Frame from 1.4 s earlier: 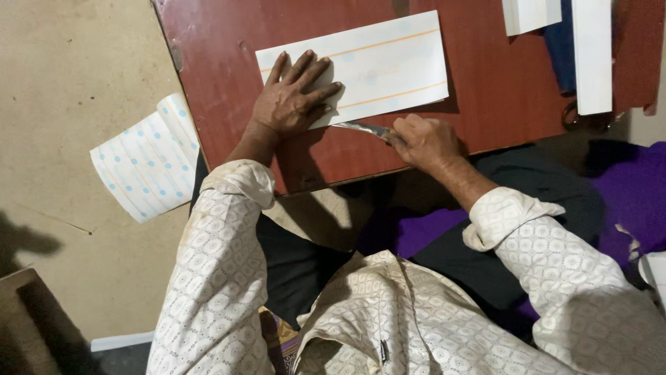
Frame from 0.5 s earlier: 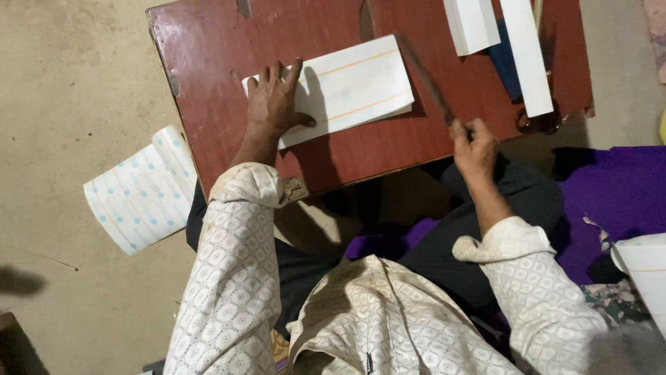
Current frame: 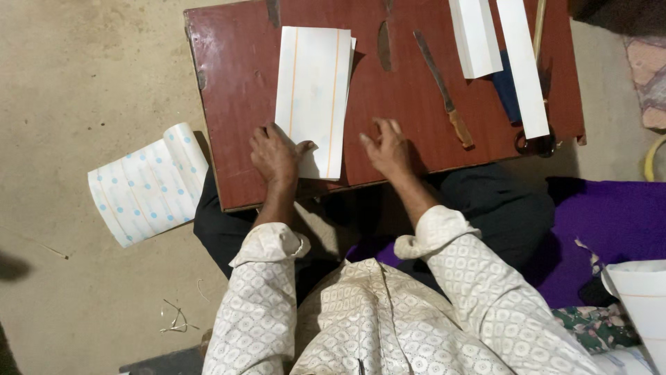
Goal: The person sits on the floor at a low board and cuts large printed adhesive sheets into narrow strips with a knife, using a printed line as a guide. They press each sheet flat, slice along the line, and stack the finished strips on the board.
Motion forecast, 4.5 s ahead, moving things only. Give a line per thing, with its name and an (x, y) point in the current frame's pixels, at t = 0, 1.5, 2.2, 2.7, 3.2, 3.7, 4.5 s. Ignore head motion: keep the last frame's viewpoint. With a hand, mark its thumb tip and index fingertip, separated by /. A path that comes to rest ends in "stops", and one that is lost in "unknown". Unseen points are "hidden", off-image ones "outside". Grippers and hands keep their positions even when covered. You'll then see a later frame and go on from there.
white adhesive sheet with two orange lines and blue logos: (313, 102) (413, 95) (423, 84) (303, 125) (315, 126) (324, 107) (324, 100)
white adhesive sheet with one orange line: hidden (390, 90) (410, 105) (423, 94) stops
left hand: (313, 147)/(271, 130) (383, 135)/(372, 115) (382, 107)/(394, 116) (301, 149)/(263, 126) (311, 157)/(285, 123) (327, 134)/(307, 100) (312, 110)/(294, 74)
right hand: (362, 135)/(374, 118) (404, 167)/(417, 132) (449, 142)/(449, 129) (337, 180)/(348, 157) (341, 112)/(355, 100) (330, 111)/(333, 94) (319, 121)/(310, 109)

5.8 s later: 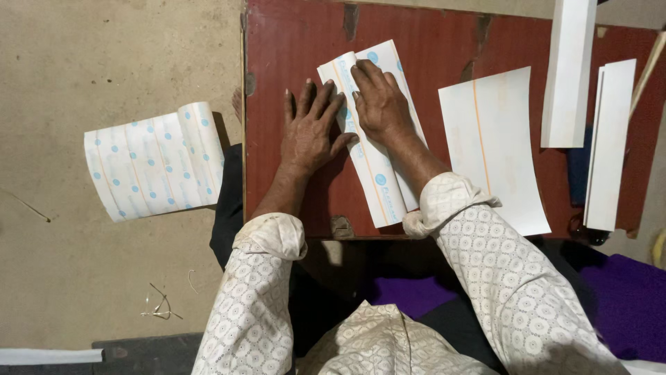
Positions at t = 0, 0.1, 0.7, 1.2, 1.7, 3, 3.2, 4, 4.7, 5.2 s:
left hand: (356, 137)/(338, 94) (357, 139)/(334, 91) (358, 146)/(332, 90) (356, 147)/(329, 89) (358, 148)/(330, 88) (357, 149)/(331, 89) (357, 148)/(330, 88) (350, 151)/(330, 88) (338, 138)/(324, 81) (336, 136)/(333, 87)
right hand: (357, 94)/(355, 69) (356, 93)/(353, 67) (356, 97)/(351, 67) (353, 101)/(351, 69) (354, 100)/(352, 68) (356, 101)/(353, 70) (356, 99)/(352, 69) (350, 84)/(352, 80) (400, 228)/(402, 221) (529, 161)/(545, 155)

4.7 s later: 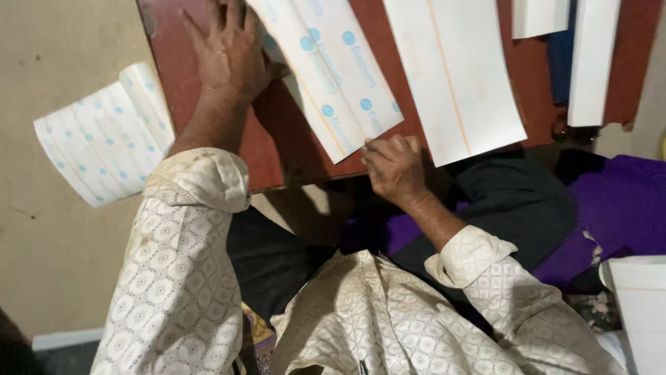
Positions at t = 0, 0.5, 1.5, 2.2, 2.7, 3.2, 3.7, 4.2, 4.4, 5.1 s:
knife with wooden handle: hidden hidden (415, 59) (427, 64) (397, 3) outside outside (394, 35) (397, 39) (442, 70)
white adhesive sheet with two orange lines and blue logos: (325, 65) (320, 47) stops
left hand: (282, 71)/outside (279, 68)/(260, 6) (293, 65)/(280, 6) (310, 76)/(289, 11) (315, 92)/(292, 17) (318, 93)/(293, 19) (314, 93)/(284, 18) (306, 97)/(275, 22) (303, 96)/(274, 25) (306, 91)/(275, 17)
right hand: (365, 159)/(364, 151) (506, 57)/(524, 47) (370, 69)/(365, 47) (352, 94)/(353, 86) (325, 36)/(321, 33) outside (311, 25)/(307, 27) (353, 95)/(355, 98) (356, 105)/(360, 103) (376, 123)/(372, 117)

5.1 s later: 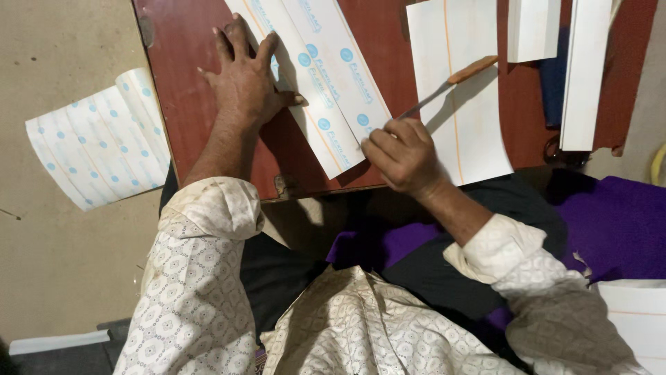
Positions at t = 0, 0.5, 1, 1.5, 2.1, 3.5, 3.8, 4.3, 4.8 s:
knife with wooden handle: (433, 96) (415, 81) (414, 70) (426, 97) (463, 112) (464, 87) stops
white adhesive sheet with two orange lines and blue logos: (314, 68) (314, 68) (314, 68) (314, 68) (316, 76) (320, 101) (322, 91) (303, 75) (302, 77)
left hand: (300, 107)/(272, 35) (303, 106)/(275, 34) (299, 104)/(272, 37) (296, 105)/(270, 40) (298, 111)/(313, 80) (278, 82)/(220, 60) (326, 145)/(296, 92) (308, 116)/(295, 72) (306, 89)/(268, 20)
right hand: (367, 144)/(363, 138) (349, 114)/(344, 114) (348, 115)/(345, 116) (371, 154)/(362, 152) (402, 155)/(397, 153) (372, 121)/(374, 105) (393, 79)/(374, 85) (308, 80)/(309, 38) (318, 92)/(304, 67)

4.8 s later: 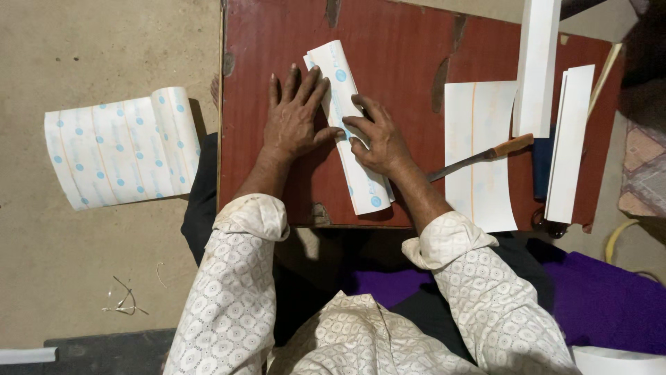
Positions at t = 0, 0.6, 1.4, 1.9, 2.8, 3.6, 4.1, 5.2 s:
right hand: (353, 141)/(346, 118) (341, 84)/(340, 58) (343, 84)/(339, 57) (343, 86)/(338, 57) (343, 86)/(338, 56) (344, 86)/(341, 58) (342, 86)/(336, 55) (334, 78)/(338, 76)

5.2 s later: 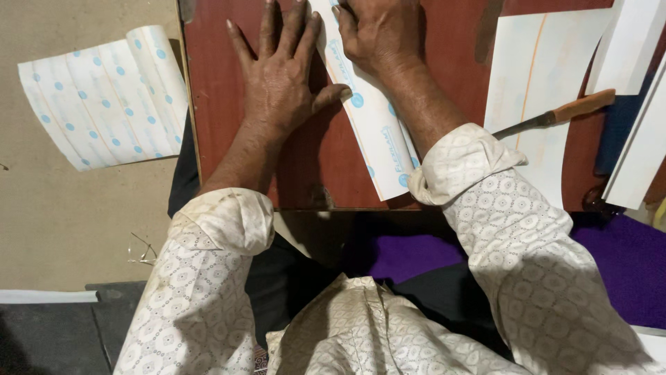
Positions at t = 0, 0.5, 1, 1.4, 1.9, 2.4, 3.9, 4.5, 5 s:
knife with wooden handle: (529, 124) (529, 124) (529, 124) (525, 131) (528, 130) (494, 121) (456, 81) (478, 130) (482, 113)
white adhesive sheet with two orange lines and blue logos: (362, 89) (362, 86) (361, 84) (352, 75) (362, 89) stops
left hand: (349, 98)/(312, 15) (344, 92)/(313, 9) (333, 77)/(308, 14) (344, 78)/(359, 47) (376, 139)/(360, 59) (378, 145)/(358, 66) (376, 146)/(358, 70) (366, 141)/(354, 69) (371, 126)/(368, 82)
right hand: (338, 9)/(343, 6) (384, 115)/(389, 115) (409, 185)/(413, 182) (453, 158)/(454, 149) (444, 134)/(448, 128) (404, 140)/(413, 135) (397, 123)/(396, 121) (425, 197)/(421, 191) (416, 167)/(416, 162)

